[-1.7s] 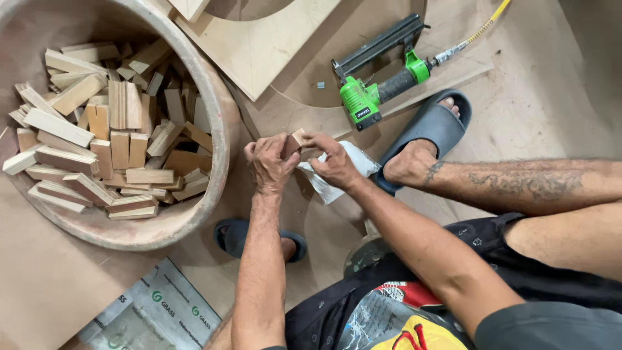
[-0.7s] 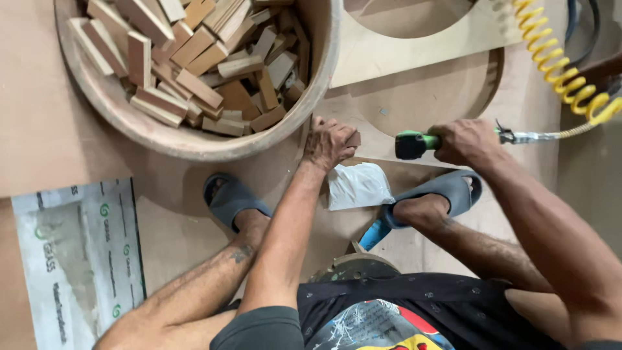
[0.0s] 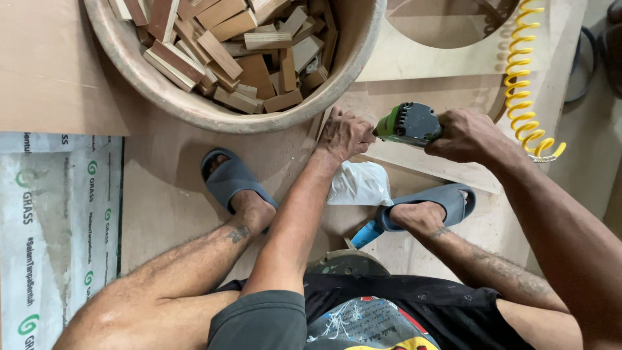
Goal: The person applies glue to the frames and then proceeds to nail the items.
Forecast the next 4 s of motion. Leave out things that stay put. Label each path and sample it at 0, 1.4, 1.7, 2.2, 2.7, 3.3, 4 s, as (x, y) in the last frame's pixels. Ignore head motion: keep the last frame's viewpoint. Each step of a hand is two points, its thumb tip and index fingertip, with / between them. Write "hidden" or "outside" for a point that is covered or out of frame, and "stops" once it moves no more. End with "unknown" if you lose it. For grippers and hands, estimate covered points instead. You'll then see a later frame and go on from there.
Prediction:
green pneumatic nail gun: (423, 126) (442, 136) (440, 155) (471, 157) stops
small rectangular wooden frame: (363, 136) (362, 134) (391, 127) (425, 127) (452, 163) (448, 164) (408, 139)
yellow coiled air hose: (521, 87) (533, 82) (553, 82) outside stops
left hand: (367, 145)/(366, 134) (364, 141)/(360, 139) (380, 112)/(368, 112) (401, 92)/(378, 112) (447, 171)/(445, 142) (436, 174)/(439, 139) (409, 144)/(406, 121)
right hand: (432, 148)/(442, 144) (443, 153)/(438, 129) (435, 178)/(435, 145) (424, 154)/(430, 135) (473, 178)/(474, 144) (470, 181)/(471, 147) (417, 144)/(422, 126)

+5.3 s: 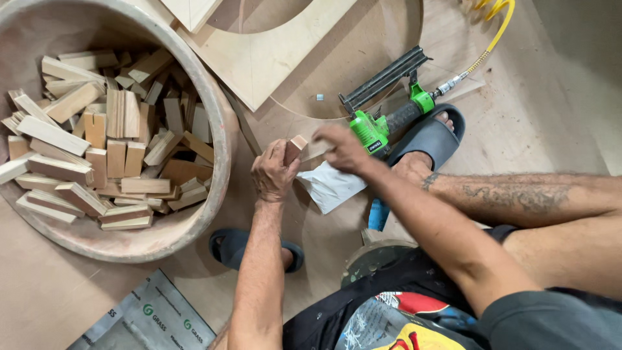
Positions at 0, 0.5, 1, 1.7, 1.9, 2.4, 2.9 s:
green pneumatic nail gun: (387, 107) (381, 107) (341, 137) (295, 138) (295, 139) (300, 138) (319, 133)
yellow coiled air hose: (496, 15) (496, 15) (386, 1) (348, 23) (346, 18) (348, 18) (355, 6)
right hand: (327, 150)/(310, 138) (402, 117)/(378, 103) (370, 126)/(369, 124) (330, 132)/(333, 118) (328, 130)/(330, 116) (332, 132)/(333, 117) (345, 127)/(321, 113)

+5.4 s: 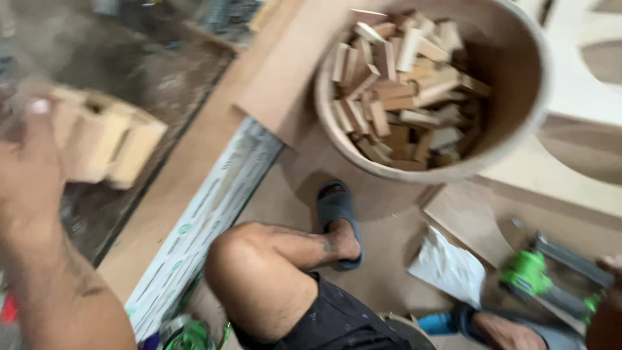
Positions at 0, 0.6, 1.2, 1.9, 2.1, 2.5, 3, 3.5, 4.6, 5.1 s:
white plastic glue bag: (449, 266) (449, 266) (442, 273) (486, 272) (504, 294) (500, 304) (503, 305) (493, 292) (456, 272) (420, 277)
plywood block with glued end: hidden hidden hidden (459, 190) (479, 214) (487, 230) (485, 237) (476, 222) (460, 160) (415, 127)
left hand: (52, 99)/(36, 107) (374, 141)/(368, 133) (396, 106)/(399, 96) (463, 212)/(467, 180) (479, 241)/(502, 213) (484, 250)/(511, 229) (481, 254)/(512, 237) (474, 245)/(499, 223) (462, 177)/(469, 153) (404, 129)/(412, 119)
right hand: (612, 267)/(607, 262) (537, 235)/(548, 225) (419, 260)/(434, 258) (481, 239)/(479, 234) (498, 257)/(492, 248) (499, 261)/(486, 253) (498, 265)/(490, 261) (492, 256)/(485, 255) (446, 242)/(448, 239) (421, 246)/(432, 228)

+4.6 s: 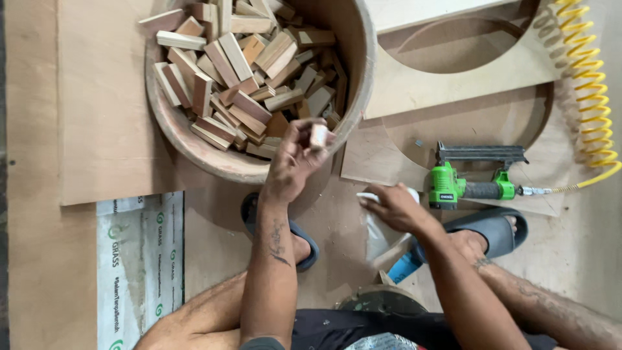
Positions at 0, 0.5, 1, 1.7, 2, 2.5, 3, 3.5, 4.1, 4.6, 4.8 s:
white plastic glue bag: (385, 226) (371, 236) stops
plywood block with glued end: (318, 137) (292, 102) (332, 132) (387, 206) (384, 216) (384, 204) (380, 204) (392, 216) (371, 182) (372, 166) (383, 171)
plywood block with brown face: hidden hidden (366, 127) (416, 172) (408, 169) (401, 176) (401, 177) (423, 189) (426, 203) (445, 192) (447, 190)
pale plywood block: hidden hidden hidden hidden hidden hidden hidden hidden hidden (221, 100) (260, 116)
left hand: (327, 153)/(323, 125) (284, 110)/(285, 96) (365, 140)/(356, 131) (407, 176)/(407, 169) (411, 187)/(406, 188) (416, 190)/(405, 170) (413, 185)/(408, 179) (427, 203)/(415, 182) (412, 199)/(408, 192) (408, 173)/(404, 169) (401, 186)/(395, 163)
right hand: (363, 205)/(365, 199) (353, 213)/(355, 189) (377, 169)/(406, 120) (397, 184)/(425, 162) (413, 182)/(425, 166) (411, 183)/(419, 167) (416, 184)/(415, 169) (407, 197)/(416, 167) (424, 215)/(421, 190) (450, 219)/(448, 182) (454, 216)/(444, 177)

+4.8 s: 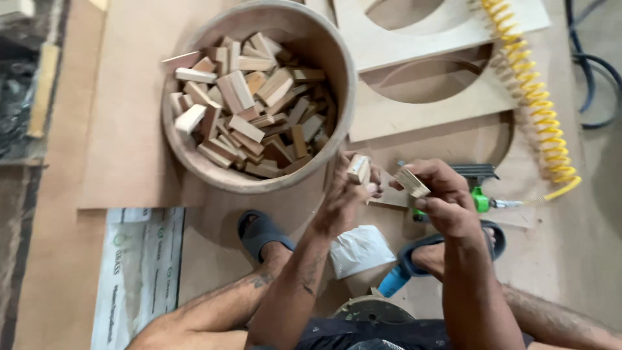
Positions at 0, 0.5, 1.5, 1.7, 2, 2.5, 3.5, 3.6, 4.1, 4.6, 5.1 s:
plywood block with glued end: (359, 170) (377, 159) (381, 148) (395, 149) (393, 175) (376, 173) (392, 176) (397, 174) (403, 182) (400, 187) (398, 191)
plywood block with brown face: (411, 183) (390, 186) hidden hidden hidden (381, 146) (343, 170) (345, 172) (357, 177) (356, 186) (355, 190)
layered plywood block: hidden hidden (365, 179) (347, 174) (347, 161) (232, 129) stops
left hand: (374, 182)/(369, 164) (364, 169)/(380, 140) (404, 188)/(370, 164) (353, 169)/(355, 148) (342, 159)/(354, 133) (385, 181)/(368, 144) (337, 164)/(347, 142) (337, 164)/(349, 144) (368, 197)/(364, 165) (375, 207)/(365, 174) (376, 209)/(364, 179)
right hand: (419, 204)/(409, 172) (404, 200)/(381, 192) (384, 189)/(376, 175) (389, 184)/(393, 177) (393, 195)/(396, 166) (372, 188)/(384, 164) (396, 191)/(400, 181) (409, 188)/(403, 173) (401, 198)/(399, 177) (399, 201)/(396, 184) (398, 203)/(394, 188)

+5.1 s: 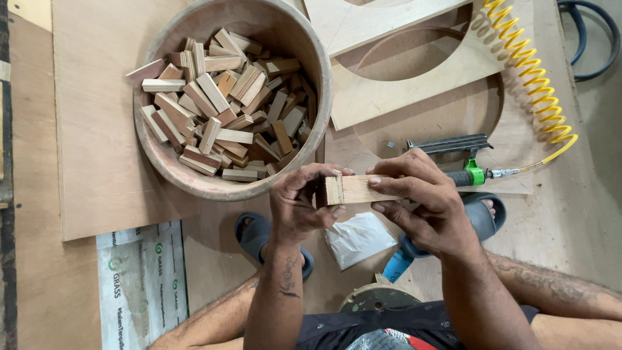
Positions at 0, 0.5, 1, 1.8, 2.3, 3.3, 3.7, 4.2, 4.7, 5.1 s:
green pneumatic nail gun: (451, 165) (451, 165) (451, 165) (451, 165) (451, 165) (451, 165) (451, 165) (431, 172) (372, 160) (362, 158)
plywood block with glued end: (370, 189) (372, 189) (373, 191) (371, 182) (372, 172) (363, 175) hidden hidden hidden hidden
plywood block with brown face: (329, 191) (330, 192) (331, 193) (333, 187) (354, 172) (356, 172) (360, 171) (361, 171) (370, 168) (370, 166)
yellow coiled air hose: (530, 68) (530, 68) (530, 68) (530, 68) (530, 68) (530, 68) (530, 68) (392, 91) (342, 121) (330, 128)
left hand: (354, 208)/(339, 178) (354, 209)/(338, 179) (356, 211)/(343, 179) (352, 199)/(343, 171) (362, 178)/(357, 162) (363, 178)/(359, 164) (364, 174)/(359, 164) (365, 177)/(362, 167) (374, 177)/(365, 168) (374, 169)/(366, 168)
right hand: (373, 201)/(365, 187) (374, 202)/(366, 188) (376, 205)/(368, 192) (371, 193)/(365, 177) (366, 178)/(359, 162) (363, 185)/(362, 164) (435, 184)/(432, 158) (449, 189)/(430, 168) (421, 171)/(429, 163) (409, 169)/(419, 158)

